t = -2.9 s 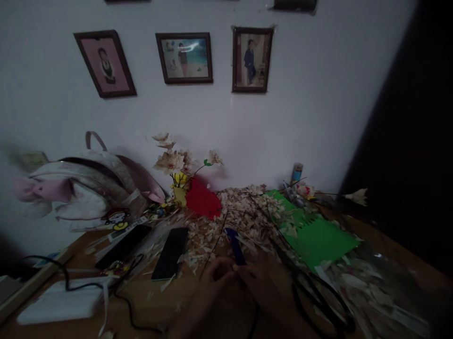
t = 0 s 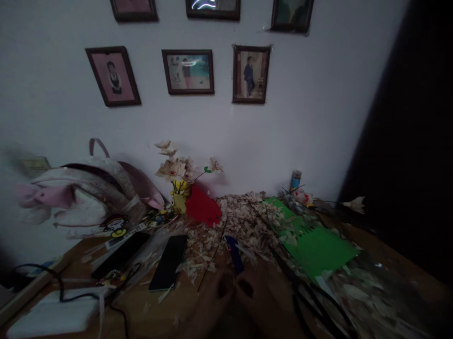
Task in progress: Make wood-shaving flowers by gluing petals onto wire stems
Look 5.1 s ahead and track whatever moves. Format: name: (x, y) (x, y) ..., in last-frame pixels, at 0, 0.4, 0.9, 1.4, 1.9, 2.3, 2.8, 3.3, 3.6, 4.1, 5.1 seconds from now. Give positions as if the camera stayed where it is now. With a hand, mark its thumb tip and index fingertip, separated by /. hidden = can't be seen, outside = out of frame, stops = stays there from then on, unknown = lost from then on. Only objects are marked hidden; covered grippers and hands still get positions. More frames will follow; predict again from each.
thin dark wire stem: (213, 254) (213, 254) (213, 254) (213, 254) (213, 254) (213, 254) (213, 254) (214, 252) (222, 236) (226, 240) hidden
small wood-shaving petal: (234, 282) (236, 280) (232, 278) (239, 271) (235, 277) (235, 279) (237, 279) (236, 282) (234, 280) (231, 273) (237, 277)
left hand: (235, 289)/(238, 276) (236, 284)/(240, 279) (230, 284)/(231, 278) (226, 295)/(238, 286) (233, 280)/(236, 287) (229, 282)/(234, 283) (204, 266)/(205, 267) (203, 268)/(204, 271) (214, 263)/(209, 271) (231, 276)/(223, 283) unknown
right hand: (240, 287)/(236, 287) (240, 287)/(236, 287) (240, 285)/(236, 285) (248, 276)/(245, 277) (241, 291)/(235, 290) (238, 285)/(235, 282) (240, 281)/(236, 280) (237, 280)/(237, 283) (238, 280)/(235, 278) (236, 276)/(236, 277) (241, 275)/(237, 275)

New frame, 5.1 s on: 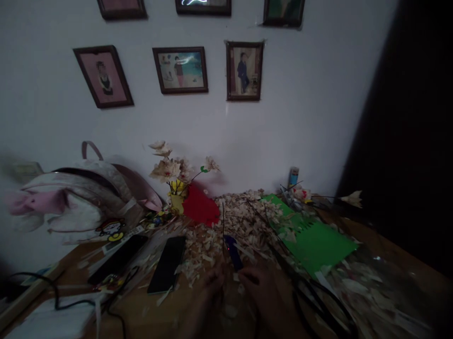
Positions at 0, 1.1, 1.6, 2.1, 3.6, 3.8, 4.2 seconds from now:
right hand: (240, 274)/(236, 275) (240, 276)/(236, 276) (240, 278)/(236, 277) (245, 271)/(238, 273) (240, 282)/(237, 282) stops

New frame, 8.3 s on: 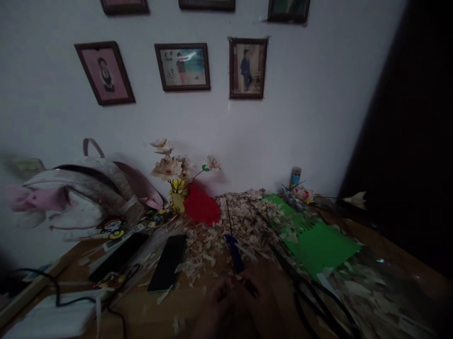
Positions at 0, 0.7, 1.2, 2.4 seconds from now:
left hand: (239, 293)/(234, 294) (240, 290)/(232, 274) (239, 291)/(233, 281) (235, 279)/(229, 281)

